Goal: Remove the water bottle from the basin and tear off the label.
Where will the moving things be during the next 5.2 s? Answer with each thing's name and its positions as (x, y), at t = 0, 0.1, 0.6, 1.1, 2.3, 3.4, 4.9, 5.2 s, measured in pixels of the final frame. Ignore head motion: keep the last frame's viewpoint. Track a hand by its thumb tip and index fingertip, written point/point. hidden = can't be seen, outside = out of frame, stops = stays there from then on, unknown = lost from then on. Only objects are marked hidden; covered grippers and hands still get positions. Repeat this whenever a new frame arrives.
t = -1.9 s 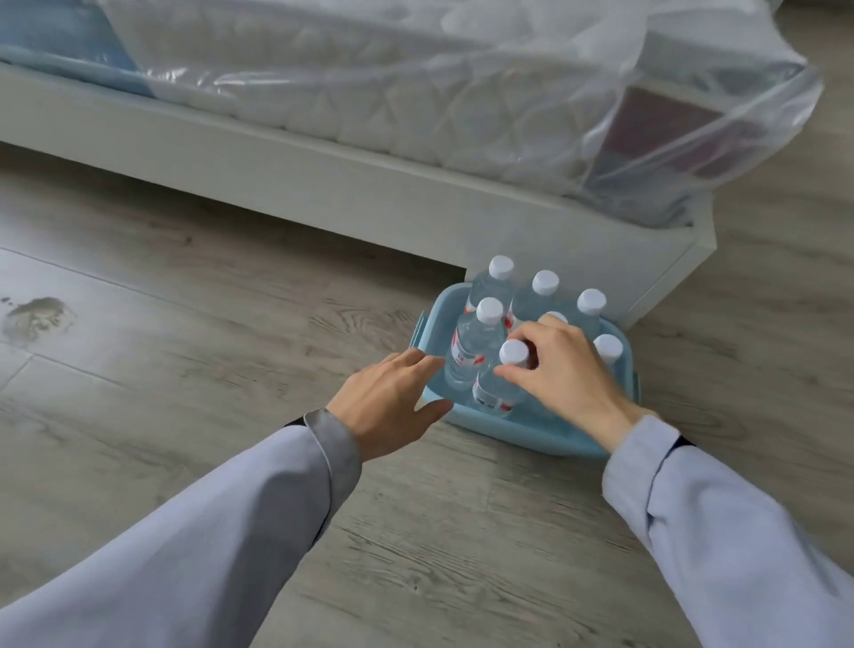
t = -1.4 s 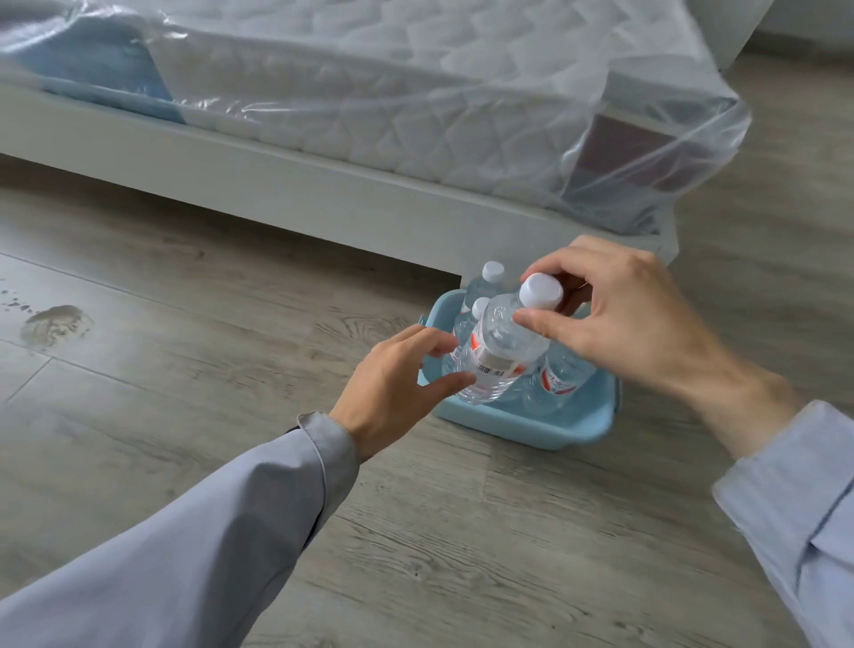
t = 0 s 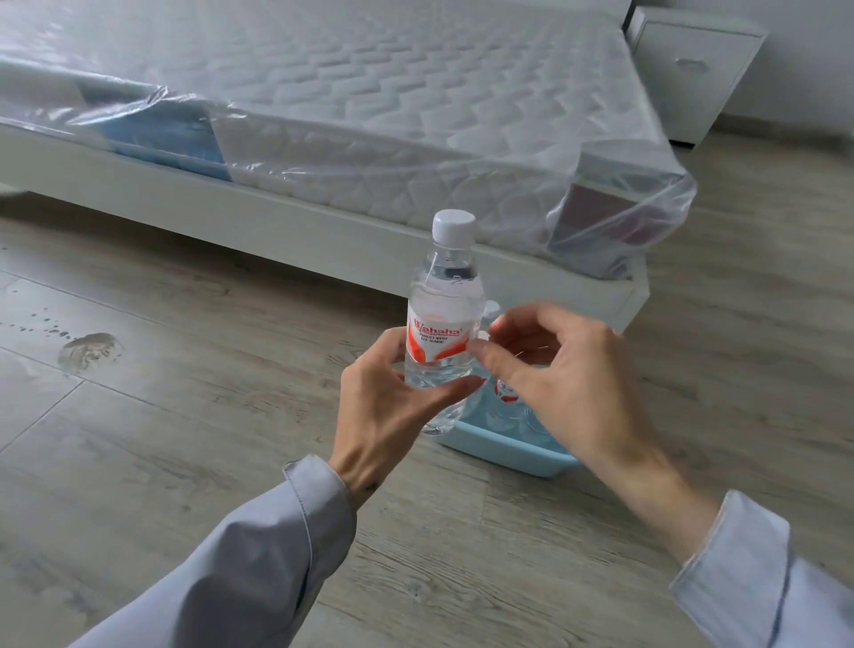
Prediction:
clear water bottle with white cap: (442, 325) (442, 324) (440, 324) (459, 372) (399, 446) (400, 473) stops
clear water bottle with white cap: (470, 363) (470, 363) (470, 363) (470, 363) (470, 363) (465, 359) (470, 308) (471, 303)
red and white bottle label: (440, 338) (441, 339) (436, 339) (443, 310) (586, 563) stops
red and white bottle label: (465, 378) (465, 378) (465, 378) (465, 378) (465, 378) (465, 366) (464, 317) (464, 313)
left hand: (476, 376)/(438, 334) (481, 370)/(436, 336) (484, 365)/(431, 336) (483, 426)/(437, 391) (426, 480)/(399, 441) (403, 423)/(385, 391) (502, 382)/(484, 338) (500, 378)/(484, 332)
right hand: (471, 341)/(489, 338) (460, 348)/(479, 340) (459, 345)/(464, 346) (445, 281)/(453, 293) (602, 505)/(610, 500) (472, 331)/(484, 322) (503, 348)/(526, 320) (495, 346)/(523, 309)

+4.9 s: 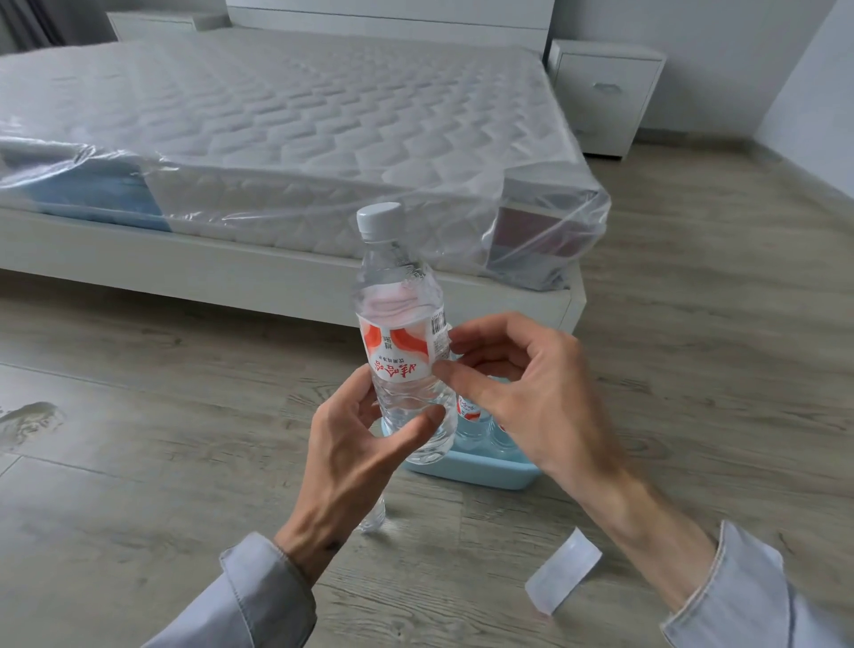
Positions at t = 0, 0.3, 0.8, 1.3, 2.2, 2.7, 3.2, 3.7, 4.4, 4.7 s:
clear water bottle with white cap: (403, 337) (400, 332) (399, 334) (415, 314) (397, 307) (395, 341) (413, 388) (430, 393) (416, 410) (427, 417)
red and white bottle label: (403, 345) (400, 342) (400, 349) (413, 326) (397, 327) (395, 360) (374, 362) (519, 348) (580, 484) (559, 499)
left hand: (440, 405)/(422, 363) (437, 401)/(420, 358) (422, 405)/(425, 367) (467, 400)/(420, 348) (439, 389)/(397, 345) (431, 403)/(385, 373) (441, 436)/(402, 400) (448, 458)/(411, 424) (445, 472)/(405, 437) (451, 481)/(415, 445)
right hand: (435, 372)/(451, 343) (425, 371)/(448, 333) (414, 390)/(427, 317) (408, 364)/(443, 307) (434, 347)/(437, 343) (423, 374)/(423, 356) (378, 364)/(375, 367) (559, 302)/(563, 304) (590, 502)/(591, 493) (577, 485)/(579, 469)

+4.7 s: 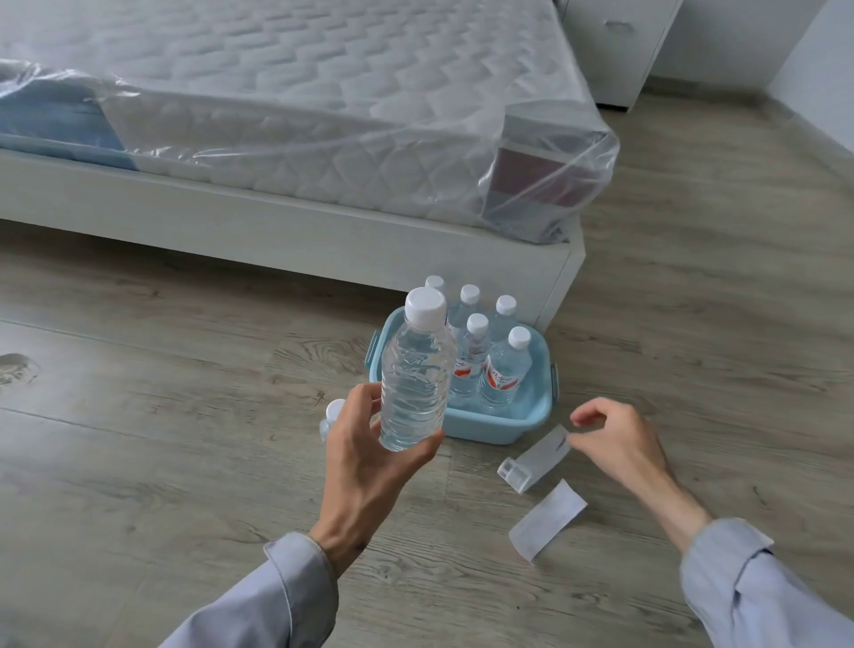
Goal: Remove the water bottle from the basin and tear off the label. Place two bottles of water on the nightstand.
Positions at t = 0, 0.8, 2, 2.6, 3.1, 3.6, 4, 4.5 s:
clear water bottle with white cap: (332, 424) (332, 424) (344, 401) hidden hidden hidden hidden outside
clear water bottle with white cap: (416, 371) (428, 440) (411, 436) hidden hidden hidden hidden outside
left hand: (440, 435)/(403, 400) (423, 485)/(401, 464) (368, 445)/(349, 403) unknown
right hand: (566, 441)/(568, 425) (415, 462)/(428, 407) (397, 462)/(419, 423) unknown

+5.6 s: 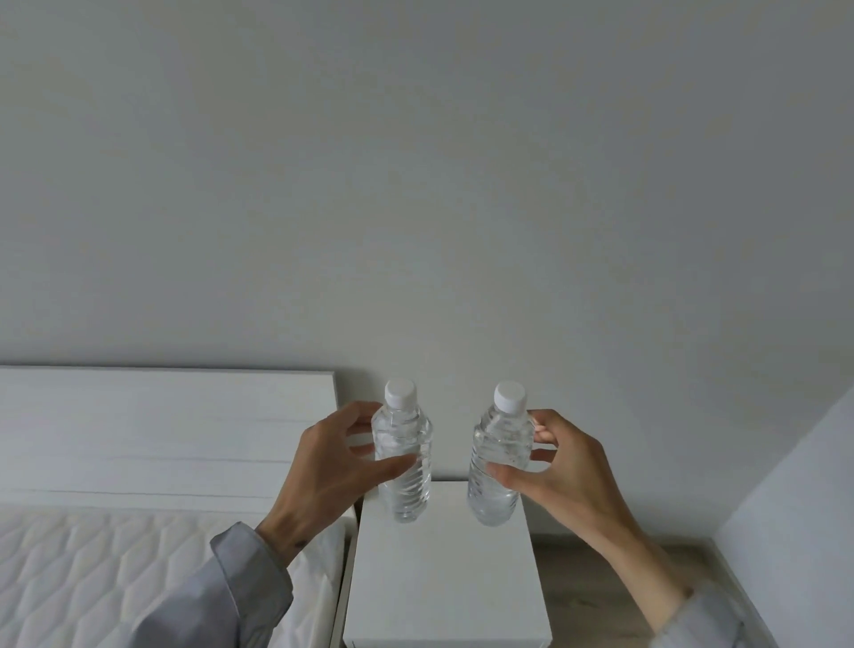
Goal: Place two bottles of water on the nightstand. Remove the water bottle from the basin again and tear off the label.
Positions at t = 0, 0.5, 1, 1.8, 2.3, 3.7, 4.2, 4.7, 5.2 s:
clear water bottle with white cap: (403, 452) (405, 444) (409, 471) (416, 476) (416, 477) (416, 474) (419, 481) stops
clear water bottle with white cap: (500, 454) (446, 449) (438, 469) (438, 476) stops
left hand: (410, 459)/(394, 418) (408, 450)/(401, 424) (408, 481)/(404, 457) (412, 486)/(410, 462) (411, 487)/(411, 462) (417, 485)/(410, 452) (387, 425)/(370, 401) (285, 499)/(217, 457) unknown
right hand: (486, 473)/(511, 429) (439, 458)/(446, 433) (434, 481)/(439, 459) (435, 487)/(438, 463) (437, 487)/(438, 462) (432, 487)/(435, 456) (420, 431)/(439, 403) (323, 482)/(315, 416) unknown

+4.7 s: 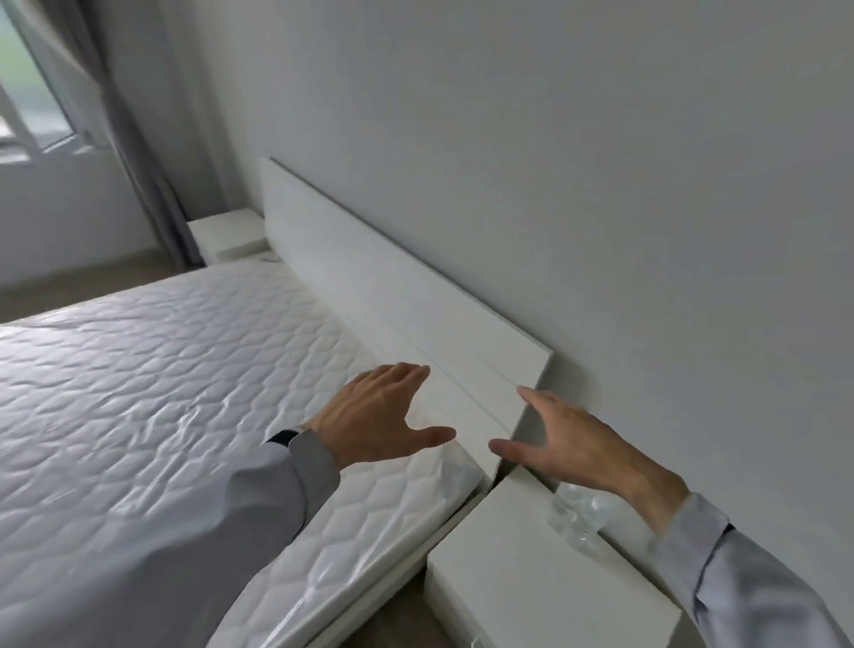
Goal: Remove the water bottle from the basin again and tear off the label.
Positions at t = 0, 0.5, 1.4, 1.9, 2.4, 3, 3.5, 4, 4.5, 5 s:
left hand: (454, 428)/(431, 360) outside unknown
right hand: (489, 441)/(516, 381) outside unknown

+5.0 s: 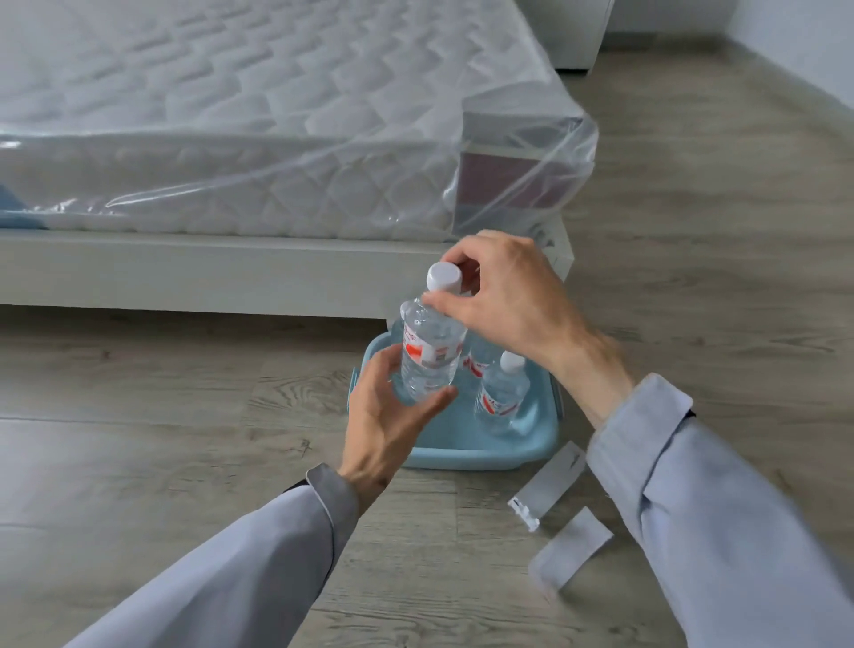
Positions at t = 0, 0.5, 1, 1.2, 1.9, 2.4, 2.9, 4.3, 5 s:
clear water bottle with white cap: (432, 338) (430, 321) (421, 276) (411, 262) (411, 273) (411, 276) (441, 332) (405, 328) (366, 401)
red and white bottle label: (431, 349) (430, 339) (423, 287) (413, 272) (415, 290) (433, 286) (412, 276) (563, 341) (565, 508)
left hand: (451, 391)/(417, 352) (446, 376)/(417, 332) (437, 342)/(427, 294) (427, 329)/(426, 281) (424, 347)/(433, 288) (427, 344)/(414, 294) (447, 384)/(427, 338) (416, 384)/(396, 342) (373, 462)/(353, 413)
right hand: (424, 293)/(445, 277) (404, 251)/(435, 234) (444, 301)/(445, 243) (448, 284)/(454, 240) (458, 291)/(460, 252) (480, 291)/(479, 290) (445, 242)/(457, 250) (637, 314)/(642, 322) (591, 481)/(593, 474)

